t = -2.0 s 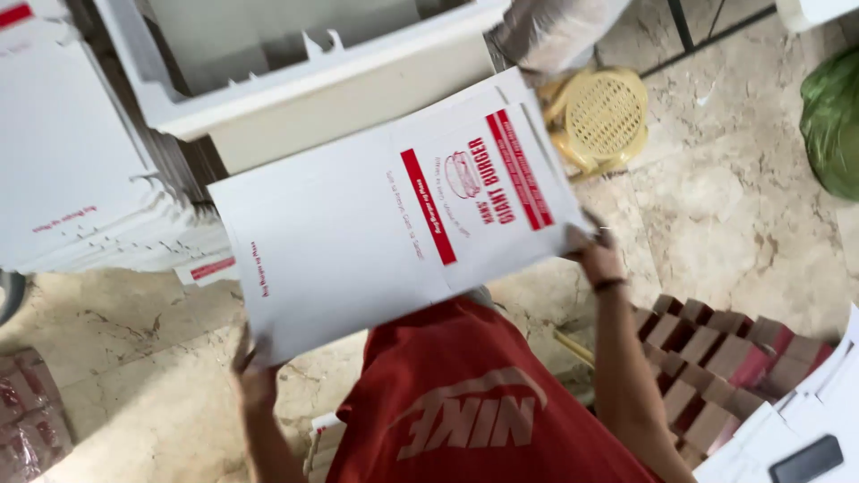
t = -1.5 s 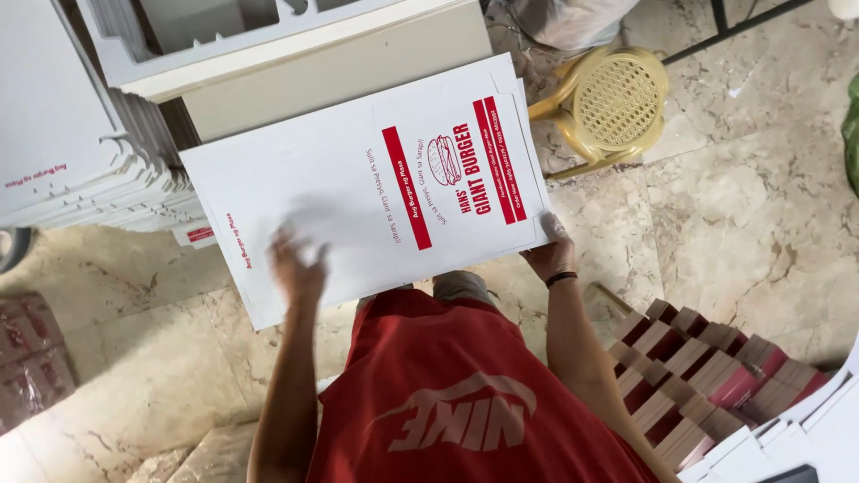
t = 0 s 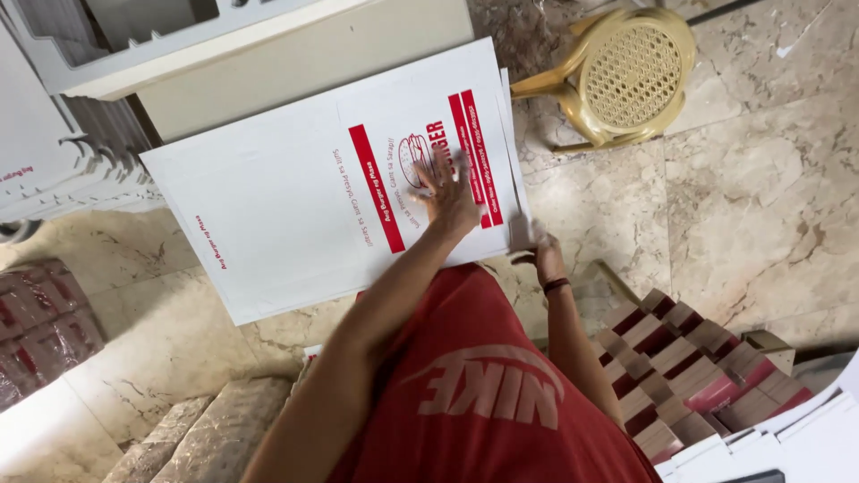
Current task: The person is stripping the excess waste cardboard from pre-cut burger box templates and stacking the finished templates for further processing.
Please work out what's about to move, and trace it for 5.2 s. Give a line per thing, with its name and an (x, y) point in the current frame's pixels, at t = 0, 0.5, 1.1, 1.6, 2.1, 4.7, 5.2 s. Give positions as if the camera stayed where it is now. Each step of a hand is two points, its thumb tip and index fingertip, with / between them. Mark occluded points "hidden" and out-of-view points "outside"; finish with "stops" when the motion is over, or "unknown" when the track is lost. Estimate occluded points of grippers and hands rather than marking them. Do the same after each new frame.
stack of white burger box sheets with red print: (336, 184) (333, 189) (338, 198) (342, 196) (345, 195) (375, 221) (363, 260)
left hand: (478, 218)/(467, 159) (487, 255)/(498, 221) (468, 223)/(446, 242) (496, 259)/(483, 263) (507, 266)/(501, 246) (347, 301)/(376, 297) (328, 307)/(332, 298)
right hand: (522, 231)/(523, 230) (540, 211)/(510, 224) (536, 190)/(512, 186) (523, 199)/(515, 189) (522, 214)/(514, 198) unknown

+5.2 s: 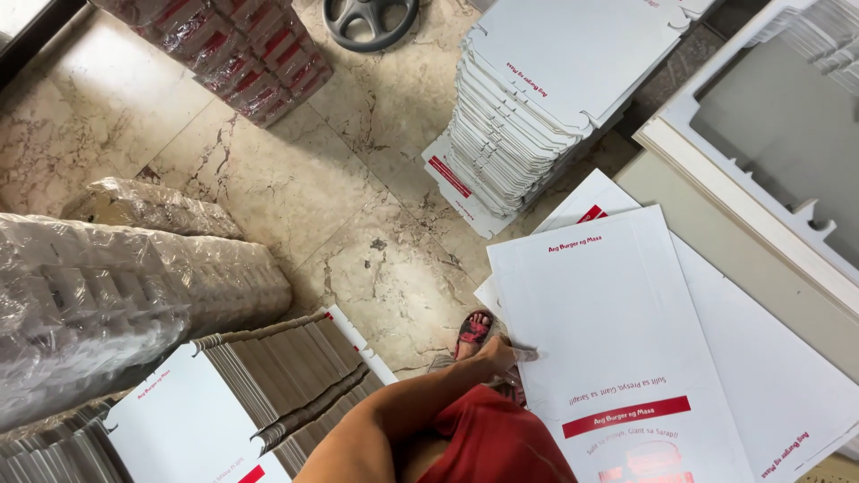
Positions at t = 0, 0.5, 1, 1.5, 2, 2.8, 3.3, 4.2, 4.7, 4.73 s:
stack of white burger box sheets with red print: (615, 369) (624, 363) outside (673, 385) (658, 330) (687, 349) (673, 349) (658, 320) (631, 369) (623, 372)
left hand: (544, 353)/(530, 345) (574, 354)/(568, 350) outside (806, 417)/(800, 396) (678, 262)/(698, 236) (591, 194)/(594, 160) (577, 214)/(574, 207) (654, 234)/(681, 212) (606, 282)/(602, 260) (597, 288)/(592, 263)

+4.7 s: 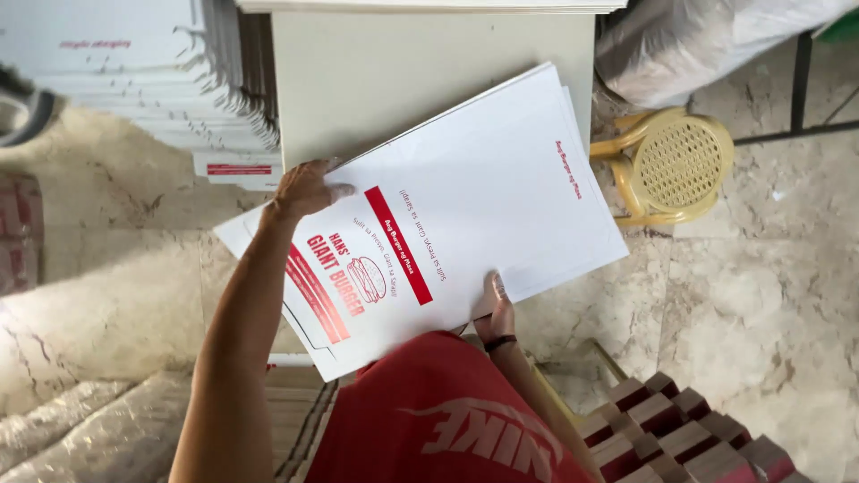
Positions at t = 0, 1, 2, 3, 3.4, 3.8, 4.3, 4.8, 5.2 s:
stack of white burger box sheets with red print: (440, 225) (504, 213) (417, 151) (424, 148) (421, 142) (421, 135) (437, 125) (437, 134) (441, 125)
left hand: (350, 186)/(337, 165) (402, 269)/(399, 247) (276, 254)/(269, 234) (276, 248)/(264, 227) (423, 175)/(379, 136) (549, 195)/(548, 134) (562, 141)/(556, 89) (522, 142)/(552, 93) (522, 149)/(556, 113)
right hand: (504, 275)/(495, 268) (523, 195)/(553, 168) (597, 196)/(609, 196) (584, 233)/(597, 216) (592, 203)/(590, 208) (583, 209)/(589, 232) (599, 196)/(594, 222) (594, 76)/(597, 103) (589, 28)/(572, 43)

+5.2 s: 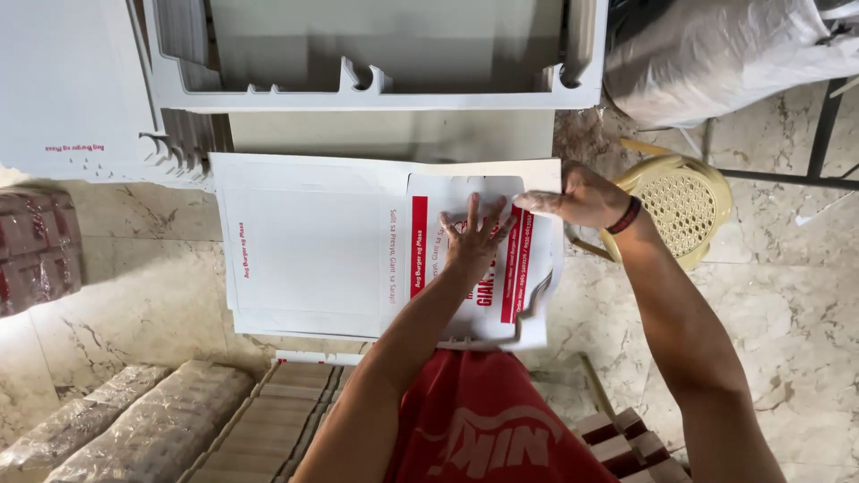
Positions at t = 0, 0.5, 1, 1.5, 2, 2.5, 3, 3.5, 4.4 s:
stack of white burger box sheets with red print: (387, 250) (384, 247) (381, 243) (393, 234) (422, 231) (425, 234) (417, 229) (424, 229) (413, 225)
left hand: (478, 250)/(512, 218) (476, 259)/(507, 215) (361, 298)/(388, 269) (341, 324)/(385, 311) (397, 315)/(439, 322) (390, 302)/(437, 306) (405, 294)/(454, 281) (398, 289)/(446, 286) (423, 290)/(452, 277)
right hand: (520, 188)/(508, 190) (608, 253)/(607, 270) (435, 444)/(440, 440) (417, 383)/(427, 378) (418, 321)/(413, 329) (420, 312)/(425, 312) (422, 303)/(411, 316) (419, 304)/(413, 320) (560, 315)/(550, 307)

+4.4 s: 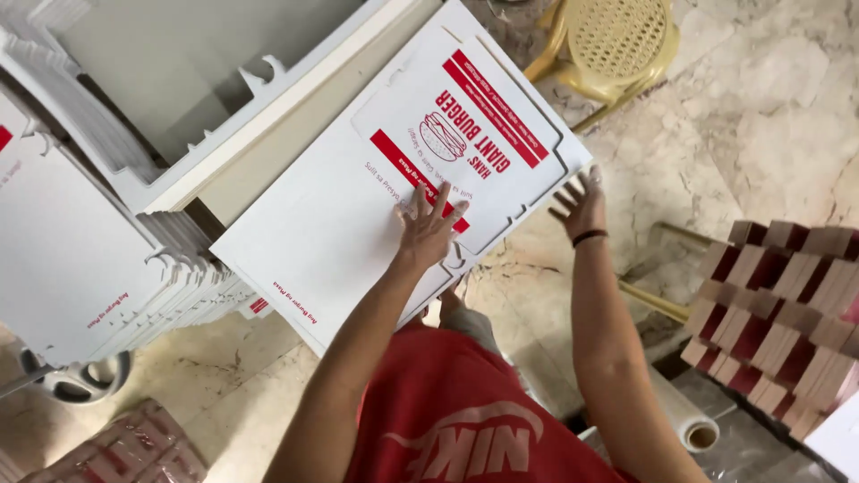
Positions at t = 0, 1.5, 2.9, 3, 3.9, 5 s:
stack of white burger box sheets with red print: (400, 188) (409, 197) (420, 205) (419, 207) (400, 218) (376, 233)
left hand: (449, 237)/(465, 207) (438, 207)/(442, 186) (284, 252)/(271, 218) (282, 253)/(269, 218) (339, 351)/(353, 302) (339, 352)/(353, 303)
right hand: (582, 168)/(573, 177) (546, 193)/(557, 192) (385, 330)/(406, 328) (386, 329)/(408, 326) (422, 372)/(423, 369) (415, 370)/(408, 362)

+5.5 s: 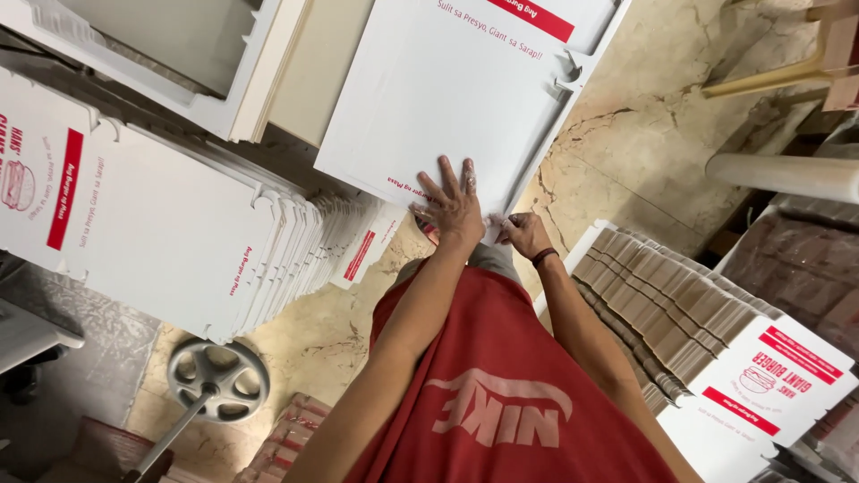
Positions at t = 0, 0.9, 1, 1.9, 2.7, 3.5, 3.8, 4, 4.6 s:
stack of white burger box sheets with red print: (463, 78) (470, 73) (469, 76) (486, 71) (574, 118) (524, 88) (462, 96) (456, 86) (449, 41)
left hand: (481, 223)/(465, 162) (449, 212)/(464, 155) (449, 210)/(465, 153) (436, 196)/(431, 127) (533, 248)/(528, 240) (572, 159)/(568, 154) (548, 144)/(548, 129) (564, 103)/(578, 91) outside
right hand: (496, 217)/(504, 236) (475, 227)/(474, 254) (475, 229)/(474, 255) (476, 242)/(470, 260) (746, 161)/(744, 155) outside outside outside outside

